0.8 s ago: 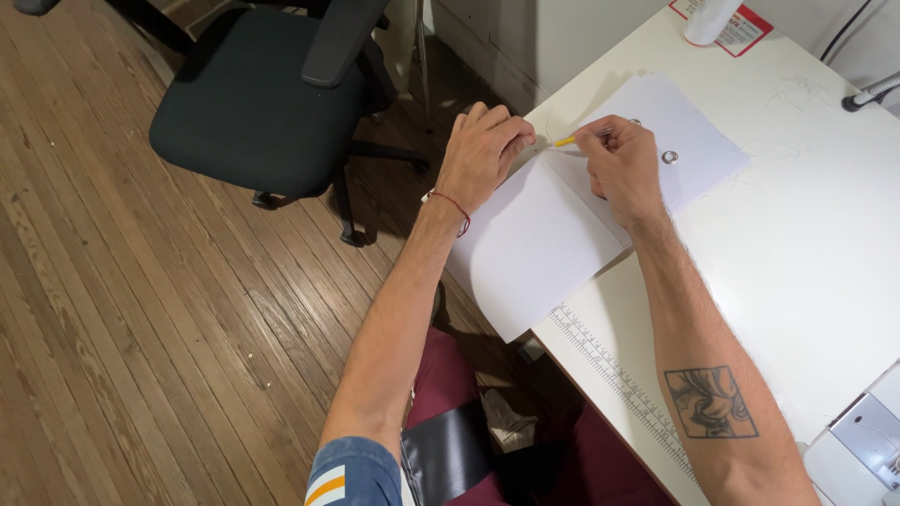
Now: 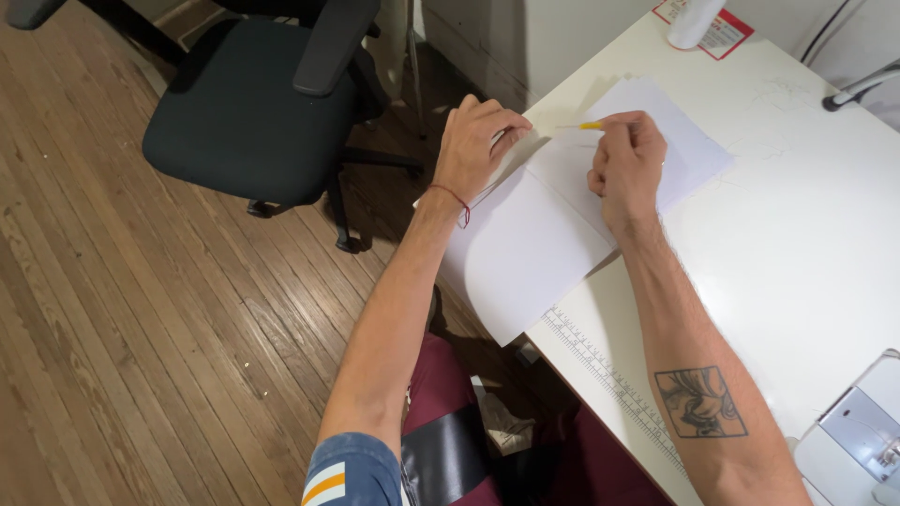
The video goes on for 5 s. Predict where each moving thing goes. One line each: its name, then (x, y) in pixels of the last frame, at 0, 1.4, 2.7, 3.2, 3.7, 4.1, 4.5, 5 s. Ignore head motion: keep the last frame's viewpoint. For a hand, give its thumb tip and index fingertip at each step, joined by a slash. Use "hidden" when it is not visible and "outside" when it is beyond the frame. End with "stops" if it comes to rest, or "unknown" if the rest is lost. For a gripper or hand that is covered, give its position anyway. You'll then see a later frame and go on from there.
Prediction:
yellow-handled seam ripper: (591, 126) (563, 131) hidden hidden (668, 130) (546, 212) (541, 228) (541, 228)
black leather piece with white fabric lining: (443, 457) (443, 457) (443, 457) (443, 457) (443, 457) (443, 457) (443, 457) (399, 454)
left hand: (530, 129)/(527, 131) (523, 116)/(529, 114) (743, 77)/(754, 76) (672, 88)/(702, 70) (342, 316)/(349, 341) outside outside/(342, 467) (375, 505)/(358, 463)
right hand: (613, 129)/(601, 128) (585, 130)/(576, 131) unknown

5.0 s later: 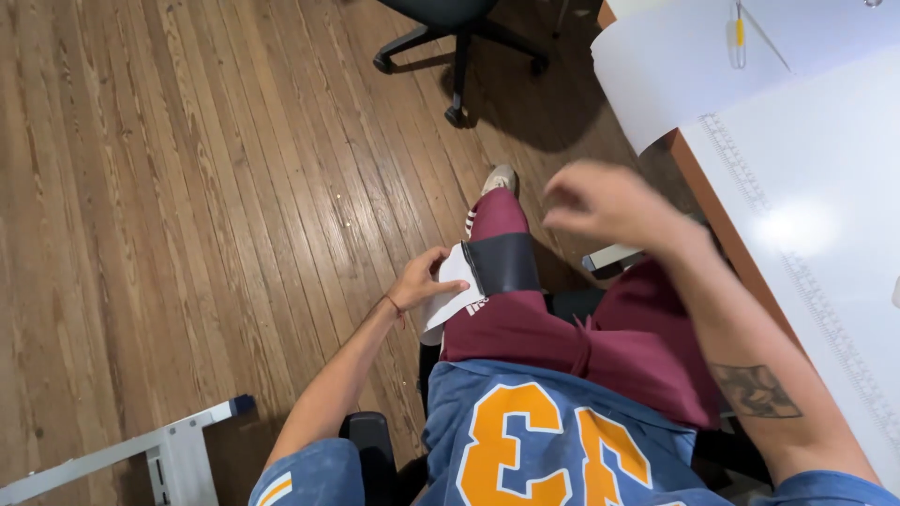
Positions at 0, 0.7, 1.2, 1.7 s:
black leather piece with white fabric lining: (481, 274) (546, 246) (742, 311) (732, 424)
left hand: (467, 284)/(455, 256) (400, 188)/(429, 91) (676, 254)/(726, 220) (832, 440)/(790, 410)
right hand: (551, 220)/(553, 192) (600, 240)/(586, 250) (835, 400)/(845, 326) outside

